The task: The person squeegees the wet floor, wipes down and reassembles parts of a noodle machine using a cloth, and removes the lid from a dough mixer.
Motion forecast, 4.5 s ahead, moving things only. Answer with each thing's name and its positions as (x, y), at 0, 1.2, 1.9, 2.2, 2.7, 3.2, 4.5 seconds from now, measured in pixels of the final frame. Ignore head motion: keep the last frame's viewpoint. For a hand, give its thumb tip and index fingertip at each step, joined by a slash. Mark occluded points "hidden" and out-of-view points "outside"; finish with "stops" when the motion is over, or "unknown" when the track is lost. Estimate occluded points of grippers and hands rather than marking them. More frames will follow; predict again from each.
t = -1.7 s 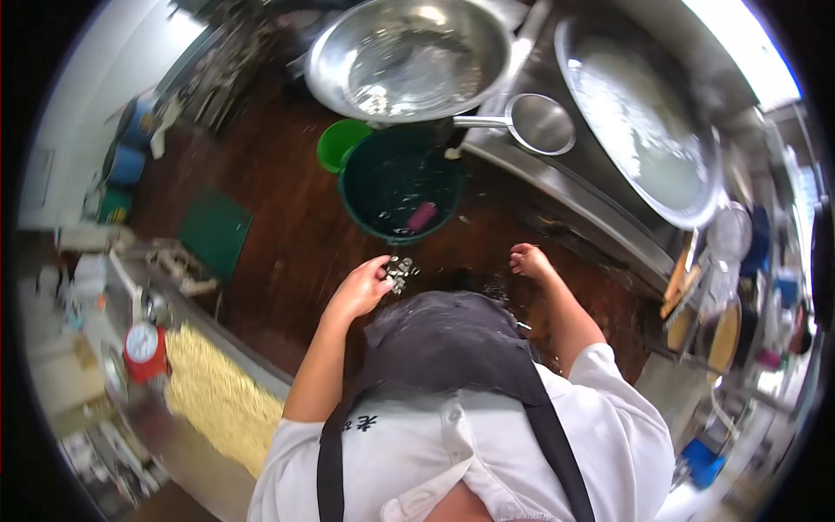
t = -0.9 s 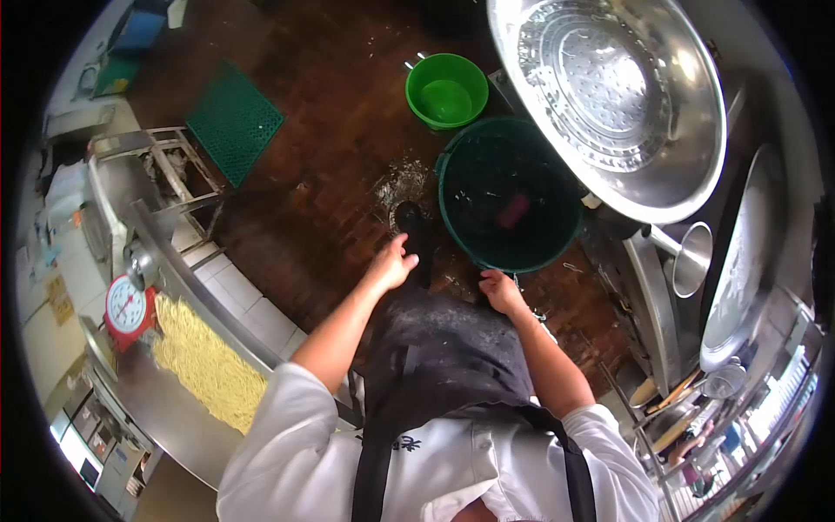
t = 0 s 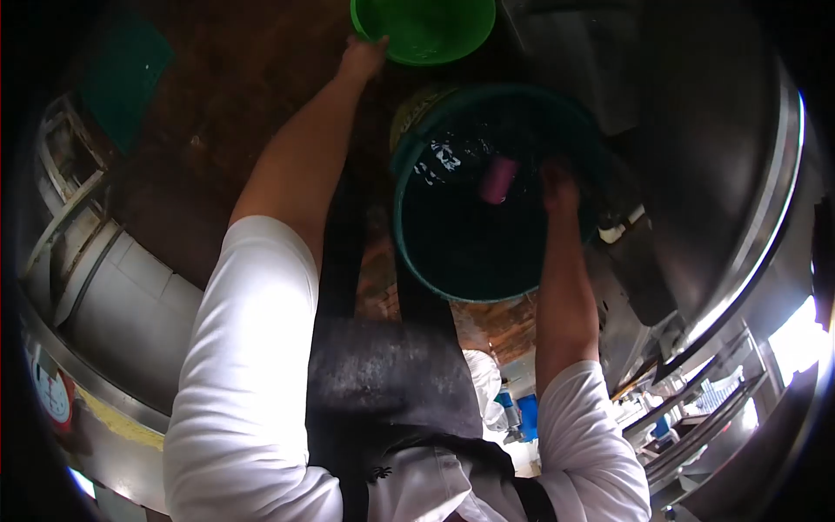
small bright green bucket: (423, 23) (137, 220) stops
pink plastic dipper: (497, 180) hidden (468, 166) (459, 139) (475, 276) (508, 257) hidden
left hand: (391, 39)/(358, 35) (194, 237)/(185, 241) (395, 204)/(363, 171) (370, 184)/(338, 161) (410, 27)/(419, 21) outside/(264, 4) (46, 260)/(54, 260)
right hand: (561, 164)/(558, 154) (476, 170)/(477, 149) (467, 175)/(464, 159) (469, 159)/(462, 152) (445, 214)/(446, 198) (505, 237)/(514, 216) unknown

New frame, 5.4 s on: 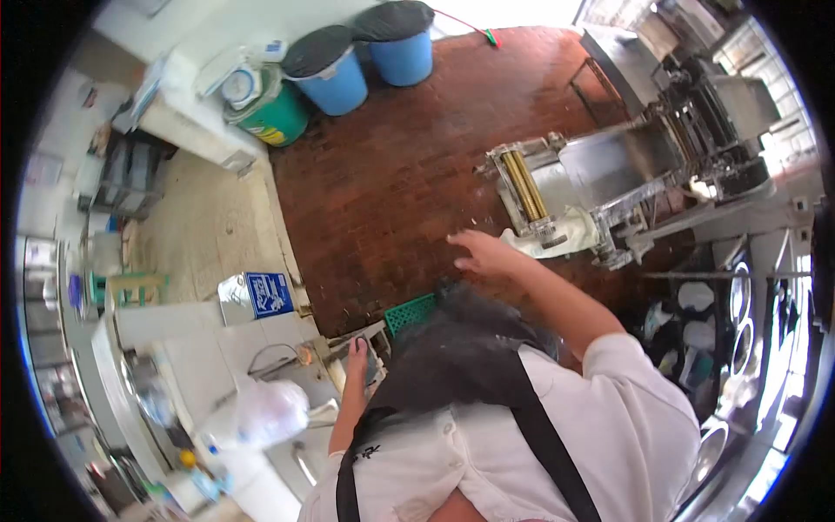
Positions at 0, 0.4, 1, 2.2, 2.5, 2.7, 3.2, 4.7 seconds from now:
red-handled green floor squeegee: (455, 20) (455, 20) (455, 20) outside outside (483, 23) (471, 52) (543, 70)
left hand: (365, 339)/(363, 340) (322, 262)/(312, 263) outside/(354, 5) outside outside/(515, 1) (470, 26)/(472, 30) (430, 53)/(433, 56) (525, 77)/(527, 80)
right hand: (458, 263)/(449, 240) (408, 118)/(406, 108) (453, 43)/(459, 43) (460, 12)/(468, 18) outside outside/(482, 6) (404, 19)/(408, 30) (495, 40)/(495, 47)

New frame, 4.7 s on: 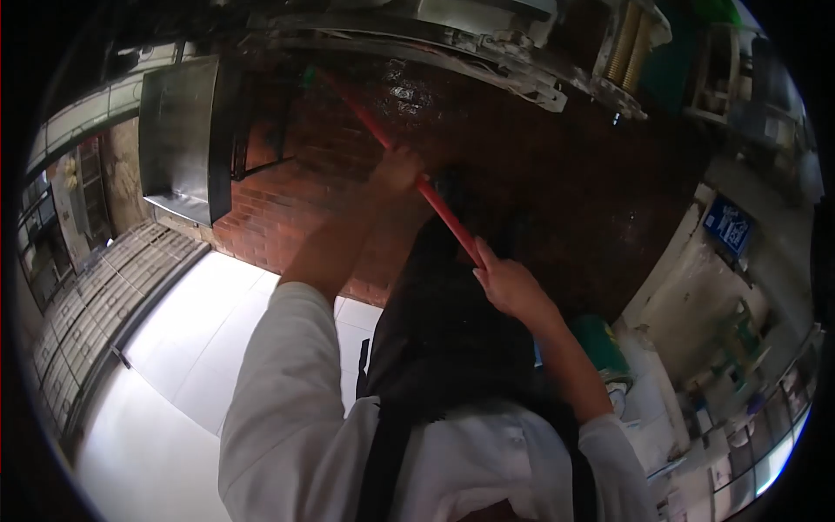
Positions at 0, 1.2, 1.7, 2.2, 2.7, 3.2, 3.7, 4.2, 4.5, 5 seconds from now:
red-handled green floor squeegee: (406, 166) (581, 219) (566, 222) (497, 212) (678, 234) (674, 250) (736, 308) (770, 247) (757, 231) (796, 293)
left hand: (435, 178)/(432, 171) (601, 279)/(600, 276) (603, 269)/(600, 264) (508, 236)/(504, 231) (647, 237)/(643, 230) (648, 243)/(646, 238) (706, 325)/(703, 322) (740, 254)/(738, 250) (725, 226)/(722, 226) (762, 293)/(762, 290)
right hand: (501, 279)/(499, 264) (647, 376)/(651, 353) (665, 371)/(669, 346) (590, 326)/(588, 303) (672, 342)/(675, 325) (683, 350)/(687, 334) (728, 404)/(728, 396) (765, 341)/(766, 329) (767, 310)/(765, 300) (793, 353)/(794, 346)

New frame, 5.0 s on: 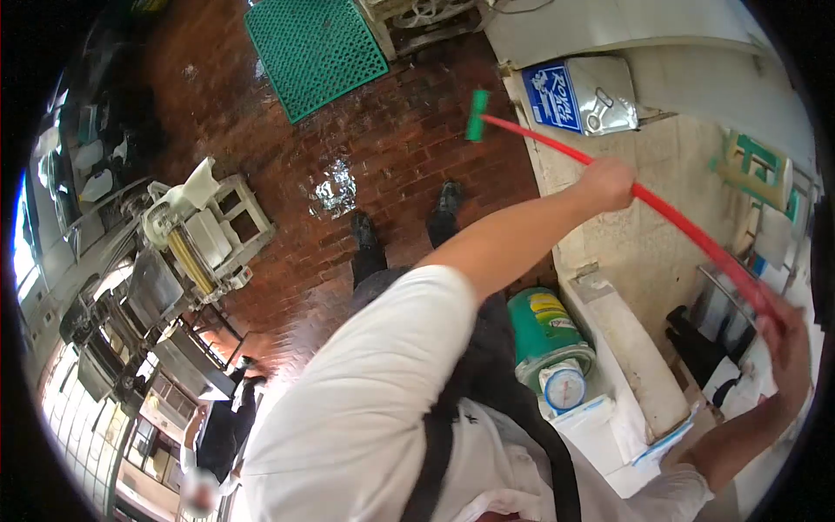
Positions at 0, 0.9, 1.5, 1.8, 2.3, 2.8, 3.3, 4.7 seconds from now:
red-handled green floor squeegee: (620, 180) (572, 70) (408, 65) (325, 132) (393, 137) (227, 171) (178, 159) (108, 133)
left hand: (611, 192)/(608, 186) (604, 90)/(601, 90) (471, 73)/(470, 73) (371, 129)/(367, 130) (452, 147)/(449, 148) (269, 154)/(264, 159) (225, 130)/(223, 136) (137, 96)/(141, 102)
right hand: (753, 314)/(757, 282) (781, 140)/(777, 117) (639, 28)/outside (444, 132)/(435, 110) (620, 244)/(611, 185) (260, 201)/(267, 174) (150, 167)/(161, 143) unknown

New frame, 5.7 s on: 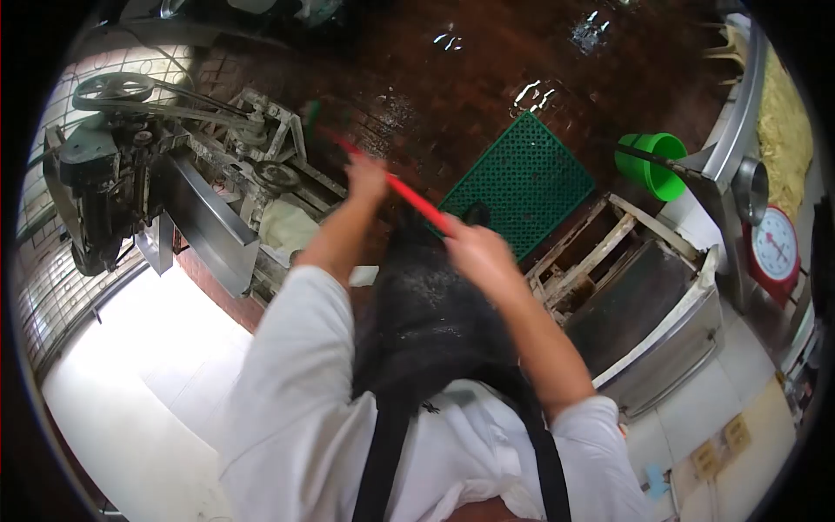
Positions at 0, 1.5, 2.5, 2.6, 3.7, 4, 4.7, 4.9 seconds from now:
red-handled green floor squeegee: (378, 174) (281, 64) (493, 75) (471, 49) (650, 154) (557, 0) outside outside
left hand: (401, 172)/(399, 169) (302, 74)/(301, 70) (504, 123)/(499, 118) (471, 89)/(465, 82) (645, 205)/(642, 204) (546, 26)/(537, 19) outside (642, 36)/(643, 40)
right hand: (456, 240)/(453, 221) (314, 56)/(317, 54) (570, 186)/(573, 169) (523, 164)/(527, 150) (728, 299)/(731, 273) (608, 83)/(605, 65) outside (755, 83)/(747, 68)

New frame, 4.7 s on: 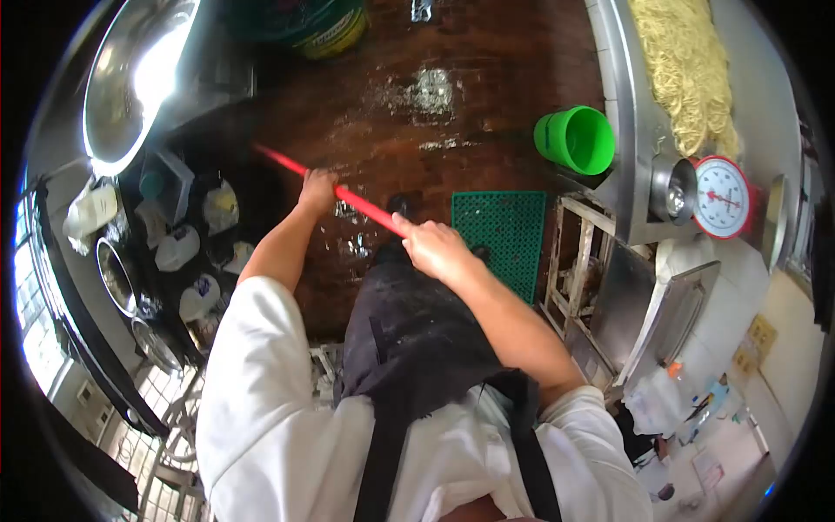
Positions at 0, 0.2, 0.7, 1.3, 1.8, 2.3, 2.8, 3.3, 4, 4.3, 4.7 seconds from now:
red-handled green floor squeegee: (329, 185) (460, 188) (412, 108) (564, 52) outside outside outside hidden hidden hidden hidden
left hand: (355, 183)/(355, 183) (496, 214)/(498, 210) (425, 126)/(414, 126) (559, 89)/(547, 81) outside outside outside unknown
right hand: (418, 244)/(407, 225) (611, 306)/(608, 268) (519, 171)/(512, 152) (677, 143)/(670, 125) outside unknown

